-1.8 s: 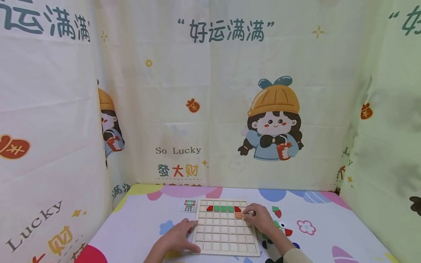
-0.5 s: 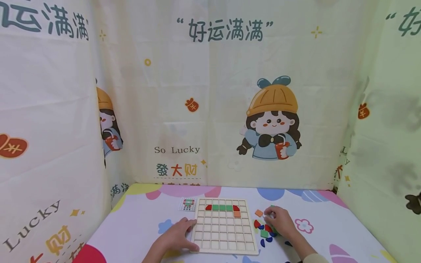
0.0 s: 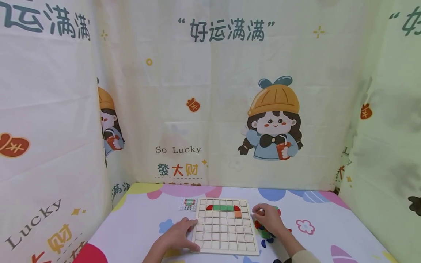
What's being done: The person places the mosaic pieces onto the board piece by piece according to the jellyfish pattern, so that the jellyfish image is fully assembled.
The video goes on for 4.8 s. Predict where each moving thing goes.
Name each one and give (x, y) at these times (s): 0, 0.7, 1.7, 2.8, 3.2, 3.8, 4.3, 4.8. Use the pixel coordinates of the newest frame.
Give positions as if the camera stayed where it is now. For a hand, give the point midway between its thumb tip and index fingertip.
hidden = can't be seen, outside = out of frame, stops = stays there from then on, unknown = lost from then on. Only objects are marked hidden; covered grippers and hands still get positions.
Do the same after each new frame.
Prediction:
white eye tile: (261, 212) (248, 211) (237, 216) (230, 214) stops
right hand: (253, 216) (240, 213) (236, 217) (230, 217) (239, 217) (268, 220) (278, 227) (282, 228)

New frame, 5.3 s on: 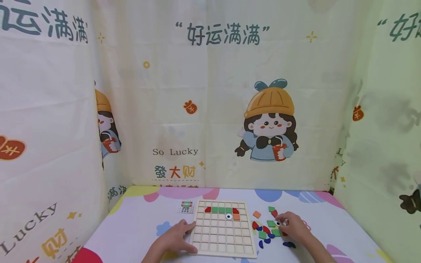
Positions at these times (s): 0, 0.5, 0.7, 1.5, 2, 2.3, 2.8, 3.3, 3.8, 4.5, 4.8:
white eye tile: (278, 223) (278, 222) (272, 218) (242, 217) (238, 216) (235, 216) (225, 215) (218, 215) (213, 215) stops
right hand: (278, 227) (279, 226) (273, 223) (243, 221) (238, 218) (235, 219) (225, 219) (217, 219) (214, 218) (236, 216) (250, 217)

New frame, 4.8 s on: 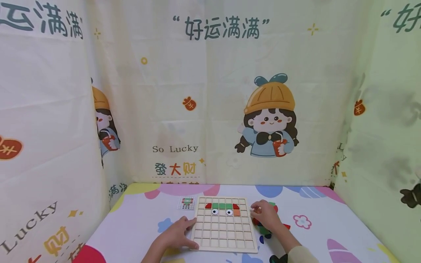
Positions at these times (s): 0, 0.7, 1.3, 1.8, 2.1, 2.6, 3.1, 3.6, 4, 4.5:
orange square tile: hidden (256, 210) (247, 211) (235, 211) (234, 210) (228, 207) (220, 208) (209, 212) stops
right hand: (251, 213) (259, 215) (248, 215) (234, 214) (233, 213) (228, 213) (219, 213) (208, 216) (208, 216) (226, 213)

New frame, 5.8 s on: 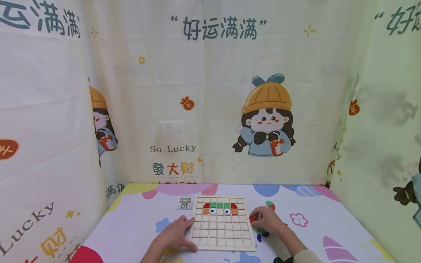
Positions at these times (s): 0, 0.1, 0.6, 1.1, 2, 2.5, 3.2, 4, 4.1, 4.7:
red quarter-circle tile: (253, 218) (252, 218) (244, 217) (239, 219) (230, 217) (228, 217) (235, 218) stops
right hand: (251, 224) (252, 224) (244, 220) (238, 223) (234, 221) (226, 221) (235, 224) (265, 221) (270, 223) (269, 222)

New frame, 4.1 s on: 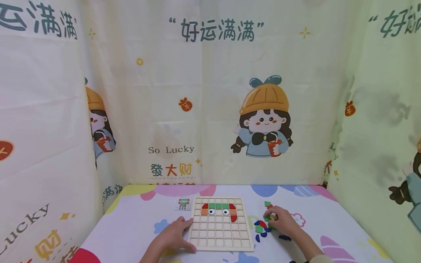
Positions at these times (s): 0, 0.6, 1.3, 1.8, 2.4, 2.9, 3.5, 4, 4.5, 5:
green square tile: (268, 218) (267, 218) (243, 217) (227, 219) (226, 218) (226, 218) (226, 218) (226, 218) (226, 218) hidden
green square tile: (268, 204) (268, 204) (268, 204) (268, 204) (268, 204) (268, 204) (268, 204) (262, 210) (245, 212) (223, 216)
red quarter-circle tile: (270, 207) (270, 207) (270, 207) (270, 207) (270, 207) (271, 207) (271, 207) (269, 209) (254, 212) (229, 214)
right hand: (268, 223) (267, 222) (243, 220) (226, 223) (232, 220) (259, 211) (268, 208) (263, 213) (245, 216) (223, 219)

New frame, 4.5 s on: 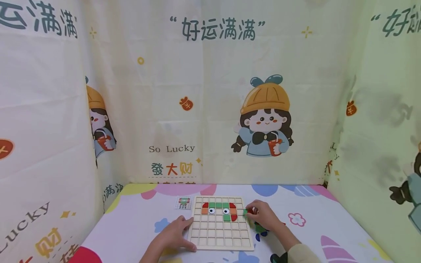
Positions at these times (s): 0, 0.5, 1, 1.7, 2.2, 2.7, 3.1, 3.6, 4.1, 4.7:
green square tile: (245, 212) (223, 215) (217, 218) stops
red quarter-circle tile: (254, 211) (229, 213) (223, 215) (226, 214) (222, 214) (212, 216) (207, 217) (206, 217) stops
right hand: (245, 215) (223, 218) (217, 221) (219, 221) (220, 214) (211, 217) (207, 217) (206, 222) (204, 221) (209, 220)

